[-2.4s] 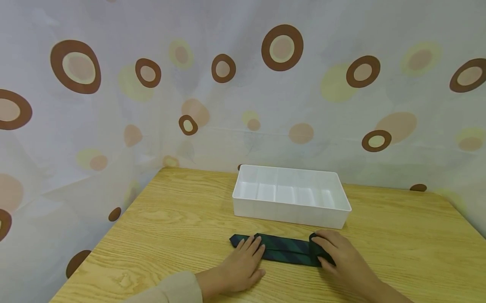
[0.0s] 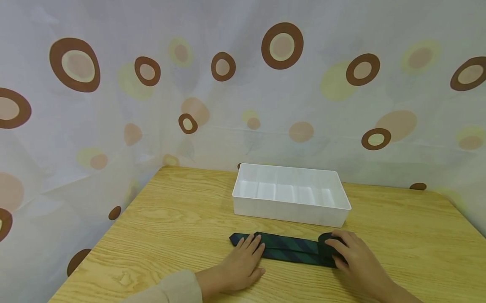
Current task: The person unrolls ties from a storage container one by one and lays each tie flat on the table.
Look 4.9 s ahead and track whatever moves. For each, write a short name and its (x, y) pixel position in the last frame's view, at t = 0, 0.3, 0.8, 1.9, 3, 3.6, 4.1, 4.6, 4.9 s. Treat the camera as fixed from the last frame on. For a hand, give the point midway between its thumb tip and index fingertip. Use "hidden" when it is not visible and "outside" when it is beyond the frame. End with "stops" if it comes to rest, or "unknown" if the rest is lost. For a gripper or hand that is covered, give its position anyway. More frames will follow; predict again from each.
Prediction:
dark green and navy striped tie: (296, 251) (296, 251) (298, 251) (300, 251) (303, 252) (305, 252) (307, 253) stops
right hand: (330, 245) (332, 246) (336, 247) (343, 249) (347, 249) (356, 252) (363, 254) stops

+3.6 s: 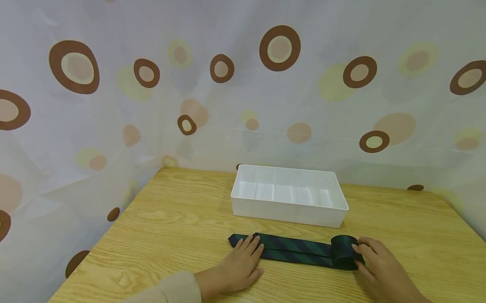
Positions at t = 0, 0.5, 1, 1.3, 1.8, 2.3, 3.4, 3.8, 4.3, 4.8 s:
right hand: (353, 251) (360, 253) (362, 256) (360, 256) (369, 257) (370, 260) (373, 259) (371, 251) (366, 249) (358, 248)

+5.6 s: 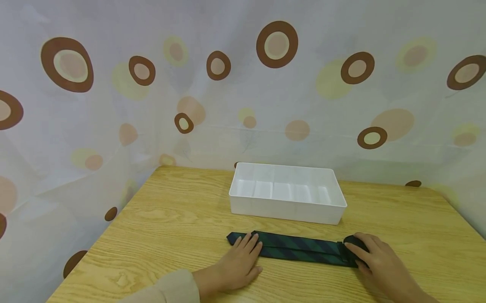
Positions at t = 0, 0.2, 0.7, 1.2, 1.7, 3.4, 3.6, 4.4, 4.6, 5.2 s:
dark green and navy striped tie: (307, 250) (307, 250) (306, 249) (307, 250) (309, 249) (312, 250) (313, 251) (316, 250) stops
right hand: (352, 249) (352, 249) (352, 249) (356, 248) (359, 249) (369, 251) (371, 251) (376, 252) (377, 252) (384, 253)

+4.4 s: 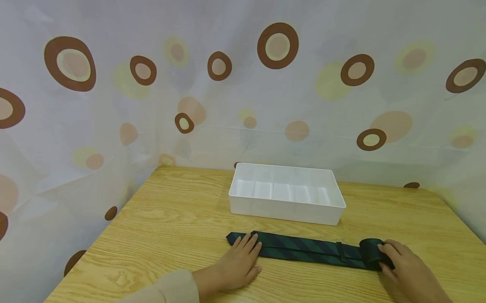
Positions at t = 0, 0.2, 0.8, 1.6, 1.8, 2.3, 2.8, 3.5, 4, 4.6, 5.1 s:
right hand: (374, 253) (376, 253) (383, 254) (391, 255) (393, 256) (398, 258) (397, 257) (391, 251) (386, 252) (376, 253) (376, 256)

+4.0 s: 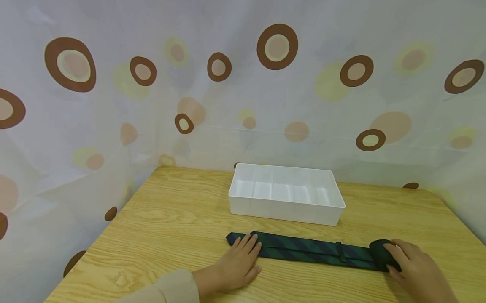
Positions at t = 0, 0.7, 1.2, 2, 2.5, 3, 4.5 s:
right hand: (385, 253) (374, 253) (375, 257) (379, 255) (385, 255) (388, 256) (395, 252)

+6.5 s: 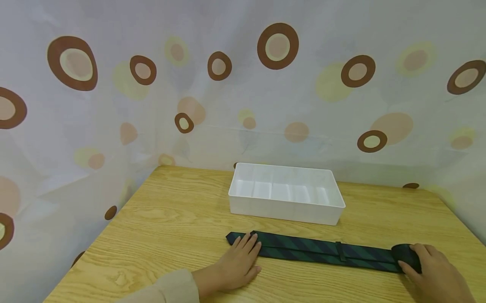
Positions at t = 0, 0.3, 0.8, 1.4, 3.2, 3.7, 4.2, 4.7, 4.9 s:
right hand: (403, 252) (403, 254) (404, 254) (409, 254) (424, 252) stops

